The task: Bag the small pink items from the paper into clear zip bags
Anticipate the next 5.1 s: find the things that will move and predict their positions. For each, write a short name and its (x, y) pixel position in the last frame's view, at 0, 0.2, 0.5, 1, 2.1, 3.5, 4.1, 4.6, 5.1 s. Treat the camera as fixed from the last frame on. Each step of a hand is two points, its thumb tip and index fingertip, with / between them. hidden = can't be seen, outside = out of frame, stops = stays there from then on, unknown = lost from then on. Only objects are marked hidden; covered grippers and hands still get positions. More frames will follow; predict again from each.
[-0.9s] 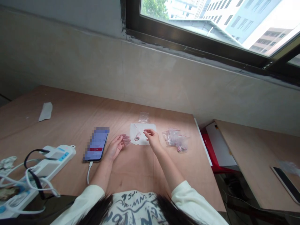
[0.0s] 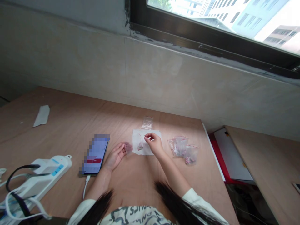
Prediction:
small clear zip bag: (128, 149) (128, 149) (128, 149) (129, 149) (129, 148) (129, 148) (129, 148) (130, 149) (137, 146)
small pink item: hidden hidden hidden hidden hidden hidden (143, 148) (140, 141) (143, 140)
left hand: (125, 145)/(127, 143) (125, 145)/(127, 144) (126, 145)/(127, 143) (131, 150)/(131, 144) (130, 148)/(130, 145) (130, 149)/(130, 145) (130, 149)/(130, 145) (131, 150)/(131, 145) (131, 147)/(132, 142)
right hand: (145, 138)/(144, 137) (141, 140)/(140, 138) (142, 140)/(141, 139) (141, 139)/(138, 138) (142, 145)/(140, 145) (144, 143)/(143, 142) (145, 148)/(143, 148) (142, 141)/(140, 140) (145, 141)/(142, 141)

